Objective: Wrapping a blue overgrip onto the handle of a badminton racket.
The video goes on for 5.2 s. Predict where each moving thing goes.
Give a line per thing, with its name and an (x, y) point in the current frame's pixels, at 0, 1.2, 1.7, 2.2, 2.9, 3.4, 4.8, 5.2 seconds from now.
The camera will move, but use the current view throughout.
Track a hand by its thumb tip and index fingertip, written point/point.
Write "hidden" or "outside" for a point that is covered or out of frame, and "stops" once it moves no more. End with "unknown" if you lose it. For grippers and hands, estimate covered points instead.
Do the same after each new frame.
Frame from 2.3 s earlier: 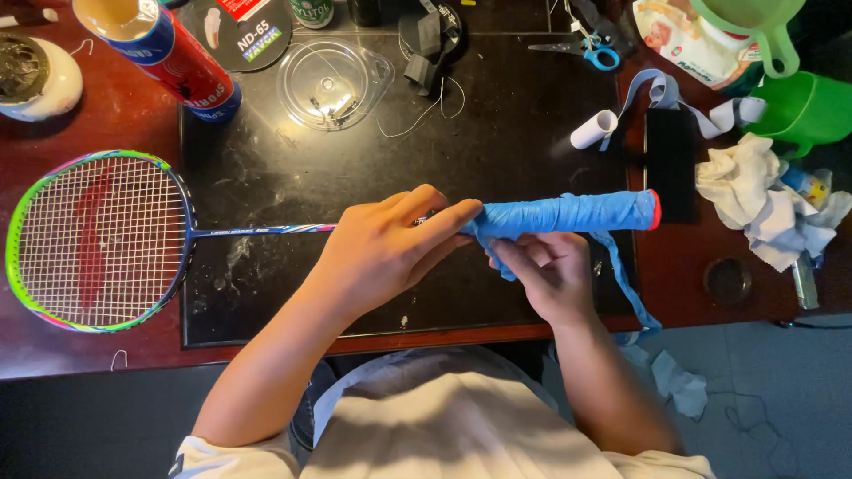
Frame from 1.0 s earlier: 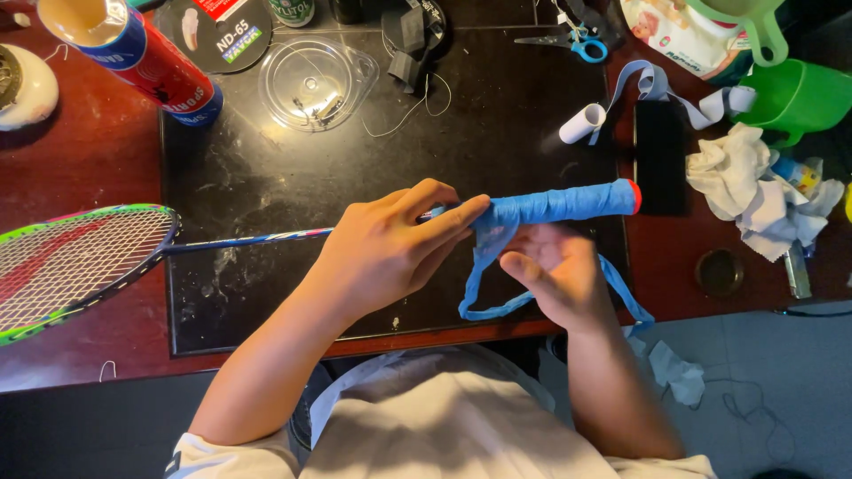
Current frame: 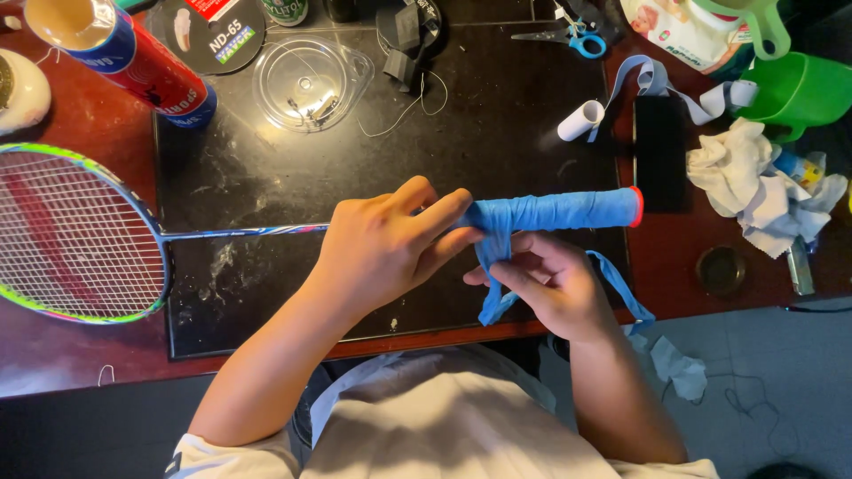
badminton racket: (313, 229) (318, 231) (312, 244) (283, 266) (286, 279) (293, 290) (307, 262) (300, 278)
blue overgrip: (501, 239) (498, 239) (493, 233) (465, 213) (476, 247) (474, 244) (486, 248) (488, 256)
left hand: (475, 240)/(463, 200) (482, 242)/(462, 194) (476, 233)/(432, 219) (442, 193)/(392, 201) (447, 221)/(398, 228) (460, 241)/(409, 246) (458, 257)/(435, 225) (461, 267)/(447, 213)
right hand: (503, 270)/(491, 252) (497, 273)/(487, 268) (510, 249)/(495, 236) (493, 289)/(512, 267) (601, 445)/(604, 448) (487, 279)/(490, 233) (486, 254)/(498, 251) (493, 257)/(514, 257)

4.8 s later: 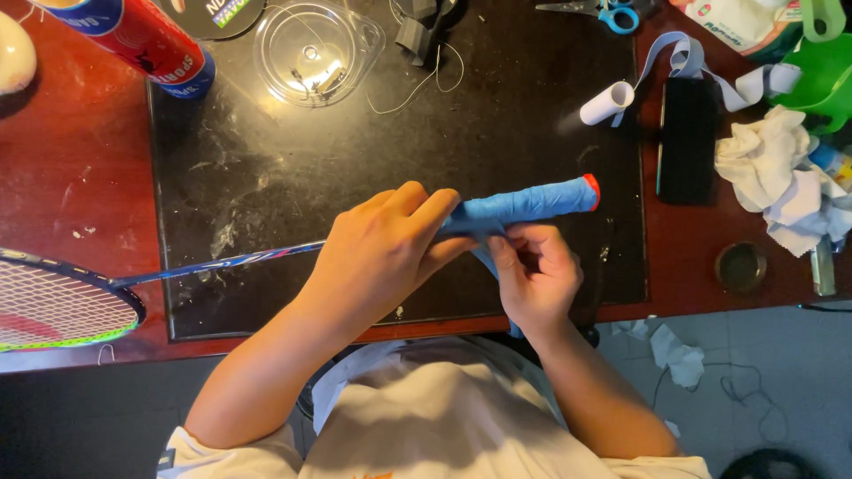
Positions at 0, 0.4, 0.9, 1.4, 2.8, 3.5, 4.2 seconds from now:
badminton racket: (304, 249) (296, 266) (303, 269) (294, 263) (299, 249) (311, 228) (315, 218)
blue overgrip: (495, 233) (497, 241) (497, 242) (499, 248) (502, 242) (511, 249) (512, 259)
left hand: (467, 246)/(443, 211) (469, 257)/(457, 198) (470, 252)/(465, 214) (463, 259)/(456, 225) (464, 246)/(466, 203) (481, 261)/(477, 203) (497, 247)/(465, 224)
right hand: (495, 240)/(508, 237) (502, 243)/(524, 243) (504, 241)/(521, 236) (500, 259)/(516, 256) (493, 268)/(497, 258) (500, 265)/(510, 255) (502, 288)/(504, 278)

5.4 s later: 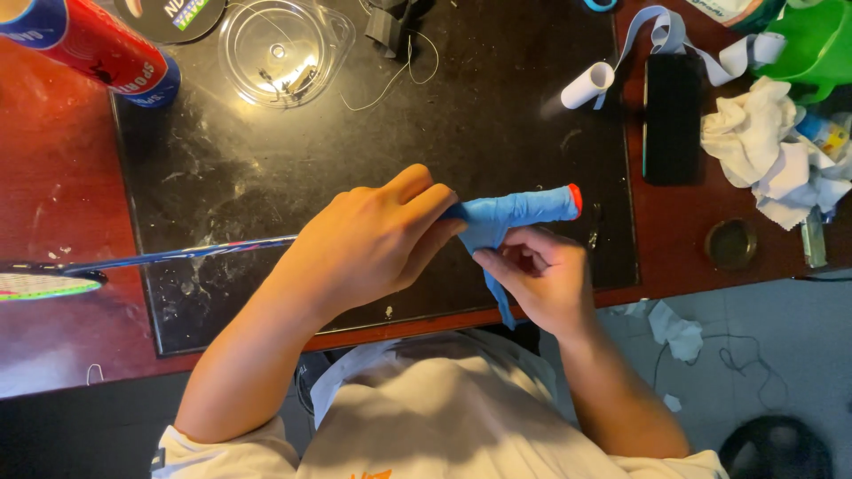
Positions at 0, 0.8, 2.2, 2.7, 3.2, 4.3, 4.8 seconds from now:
badminton racket: (282, 241) (303, 227) (283, 230) (276, 235) (272, 249) (274, 261) (260, 264)
blue overgrip: (490, 232) (503, 222) (486, 202) (486, 207) (479, 202) (473, 188) (465, 186)
left hand: (459, 230)/(435, 215) (483, 242)/(461, 201) (446, 206)/(459, 168) (441, 200)/(452, 165) (438, 196)/(448, 162) (432, 189)/(435, 147) (410, 181)/(415, 142)
right hand: (488, 256)/(495, 250) (490, 246)/(492, 240) (527, 299)/(532, 283) (561, 369)/(563, 360) (588, 343)/(583, 348) (511, 237)/(486, 233) (517, 253)/(510, 253)

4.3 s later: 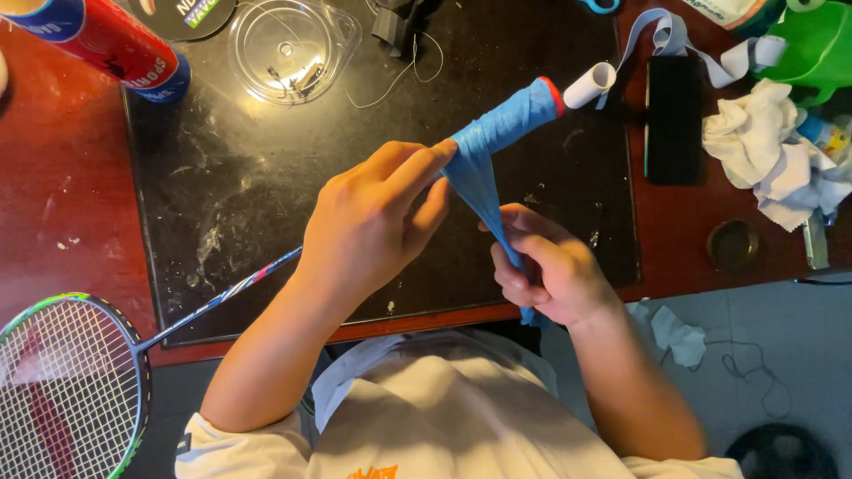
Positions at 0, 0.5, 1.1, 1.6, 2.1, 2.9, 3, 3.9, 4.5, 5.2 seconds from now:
badminton racket: (290, 255) (276, 258) (293, 255) (289, 250) (293, 251) (259, 267) (262, 266) (279, 244) (301, 242) (298, 247)
blue overgrip: (482, 189) (473, 187) (477, 196) (478, 198) (479, 211) (474, 221) (473, 221) (470, 222) (480, 219) (481, 217)
left hand: (445, 187)/(449, 146) (423, 179)/(429, 141) (448, 199)/(449, 167) (433, 214)/(449, 162) (463, 220)/(458, 183) (450, 212)/(454, 178) (450, 209)/(453, 176) (462, 208)/(451, 188) (465, 240)/(464, 190) (464, 222)/(457, 188)
right hand: (519, 237)/(494, 233) (523, 254)/(517, 254) (520, 211)/(493, 201) (494, 220)/(480, 223) (470, 247)/(459, 234) (490, 250)/(481, 231) (492, 251)/(482, 229) (474, 260)/(465, 248) (484, 235)/(481, 225) (479, 254)/(486, 234)

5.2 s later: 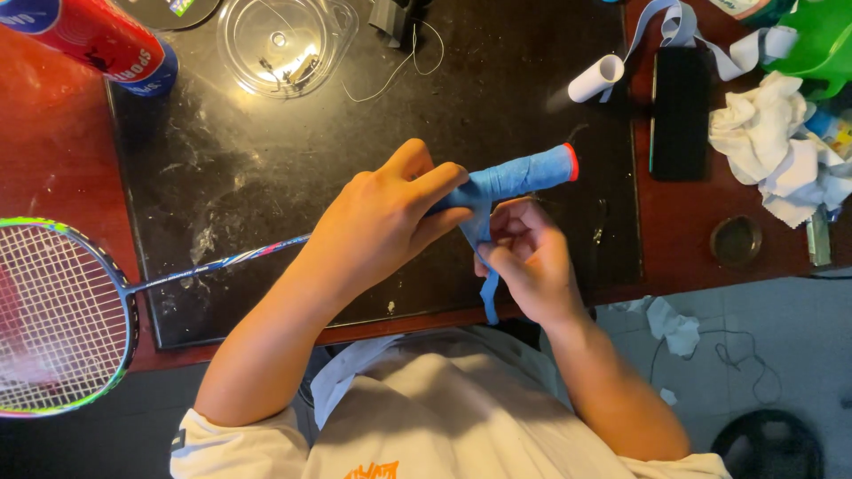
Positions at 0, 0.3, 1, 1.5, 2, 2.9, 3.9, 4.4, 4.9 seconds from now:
badminton racket: (293, 242) (276, 249) (276, 256) (264, 273) (261, 274) (256, 284) (249, 286) (243, 281) (243, 278)
blue overgrip: (482, 210) (471, 202) (469, 214) (459, 213) (453, 200) (455, 200) (453, 208) (448, 216) (448, 216)
left hand: (464, 217)/(456, 181) (446, 197)/(433, 166) (447, 209)/(430, 184) (440, 215)/(436, 179) (430, 211)/(434, 168) (432, 212)/(440, 174) (427, 212)/(451, 177) (422, 240)/(457, 180) (420, 238)/(449, 172)
right hand: (480, 248)/(487, 227) (495, 281)/(504, 255) (512, 253)/(482, 266) (468, 216)/(463, 209) (448, 219)/(454, 206) (445, 223)/(463, 211) (474, 209)/(482, 215) (456, 229)/(448, 223) (460, 229)/(447, 225)

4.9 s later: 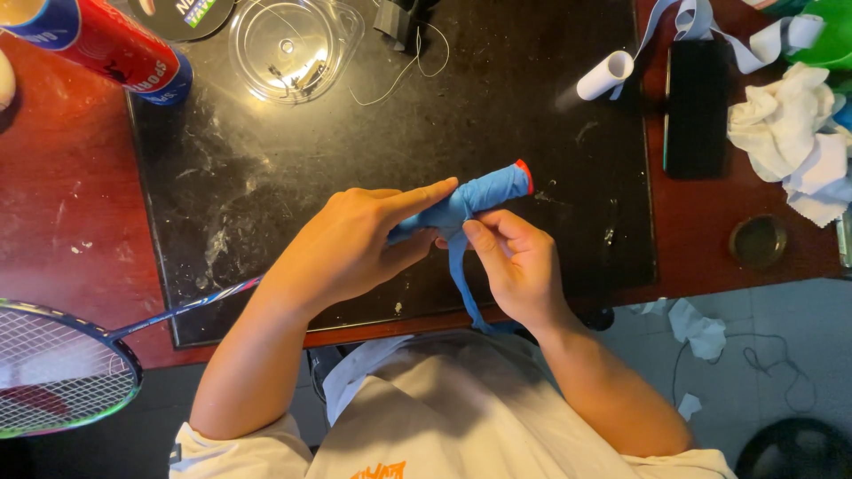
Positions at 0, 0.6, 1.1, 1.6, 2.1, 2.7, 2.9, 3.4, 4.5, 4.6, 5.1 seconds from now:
badminton racket: (253, 283) (257, 290) (255, 294) (243, 310) (247, 284) (260, 318) (260, 320) (245, 327) (229, 304) (233, 301) (222, 288)
blue overgrip: (455, 220) (451, 204) (448, 203) (441, 199) (446, 209) (454, 201) (454, 199) (455, 212) (466, 234) stops
left hand: (424, 243)/(452, 177) (424, 225)/(437, 155) (421, 221)/(429, 153) (415, 224)/(425, 158) (418, 229)/(424, 172) (446, 206)/(422, 171) (447, 217)/(432, 190) (441, 219)/(437, 184) (455, 267)/(449, 215) (449, 260)/(450, 215) (427, 261)/(461, 212)
right hand: (467, 232)/(454, 229) (468, 252)/(486, 244) (490, 233)/(468, 261) (443, 216)/(441, 209) (460, 206)/(437, 204) (445, 230)/(457, 211) (460, 221)/(462, 220) (473, 215)/(472, 229) (476, 240)/(476, 237) (479, 238)/(479, 235) (480, 239)/(484, 236)

